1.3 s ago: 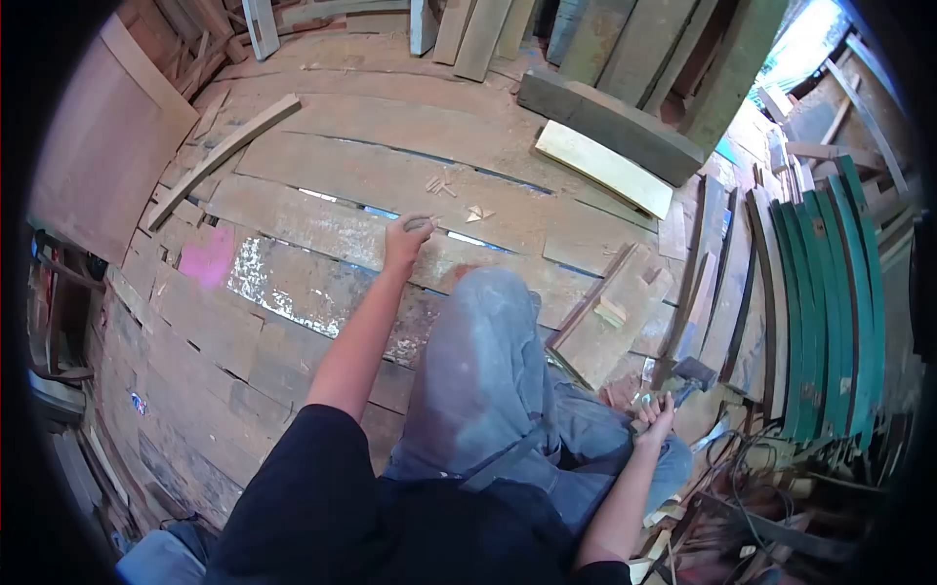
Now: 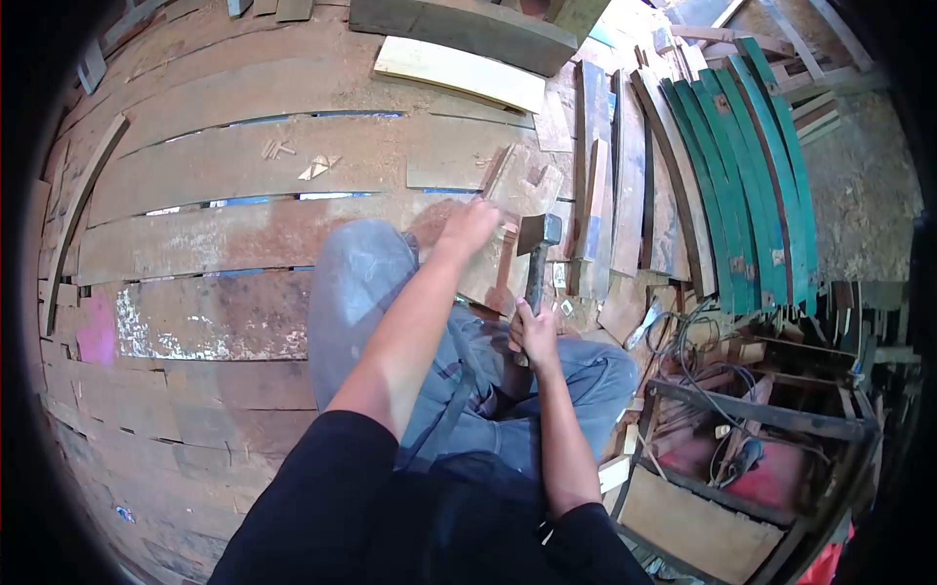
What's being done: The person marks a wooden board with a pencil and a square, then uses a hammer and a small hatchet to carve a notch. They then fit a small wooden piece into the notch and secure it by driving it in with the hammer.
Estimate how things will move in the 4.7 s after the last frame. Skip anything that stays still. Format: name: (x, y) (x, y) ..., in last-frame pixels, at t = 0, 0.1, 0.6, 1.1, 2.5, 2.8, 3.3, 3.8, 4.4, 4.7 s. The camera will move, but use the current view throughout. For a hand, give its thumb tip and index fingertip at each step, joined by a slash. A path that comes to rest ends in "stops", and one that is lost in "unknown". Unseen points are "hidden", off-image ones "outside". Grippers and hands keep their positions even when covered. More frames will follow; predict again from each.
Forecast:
small hatchet with dark handle: (536, 260) (538, 263) (538, 260) (536, 261) (557, 240) (606, 234) (538, 255) (531, 254) (532, 255) (551, 242)
right hand: (519, 299)/(524, 321) (520, 301)/(524, 322) (518, 295)/(521, 315) (515, 297)/(516, 319) (533, 281)/(535, 297) (560, 273)/(556, 285) (517, 293)/(519, 314) (510, 294)/(513, 313) (512, 294)/(514, 313) (530, 285)/(530, 302)

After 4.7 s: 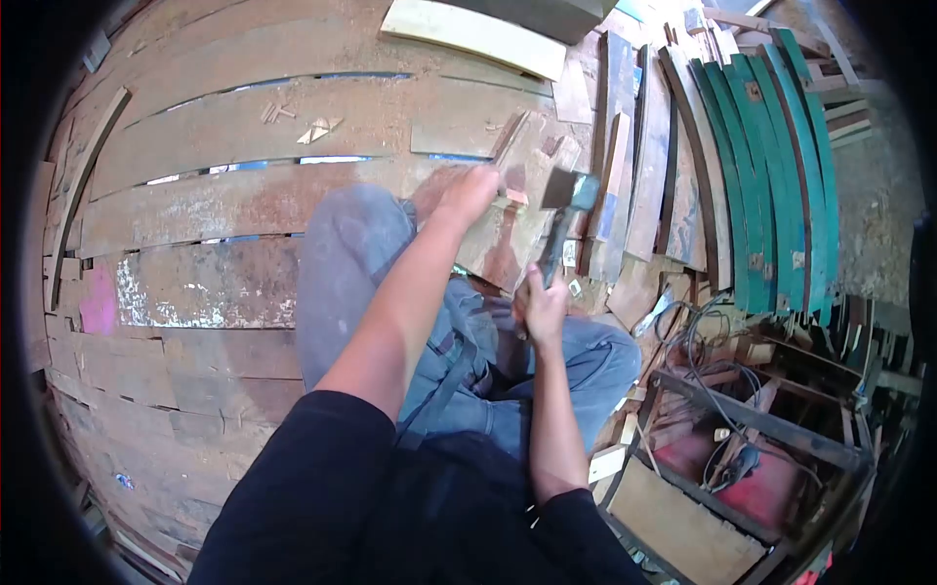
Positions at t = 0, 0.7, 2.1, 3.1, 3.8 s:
small hatchet with dark handle: (561, 219) (552, 230) (579, 243) (556, 223) (559, 220)
small thin dark wooden piece: (502, 190) (500, 189) hidden (522, 191) (517, 178)
small pale wooden block: (512, 200) (512, 200) (532, 196) (501, 234) (501, 234)
left hand: (496, 191)/(494, 189) (496, 192)/(498, 189) (532, 209)/(530, 184) (526, 198)/(529, 189) (524, 186)/(525, 178)

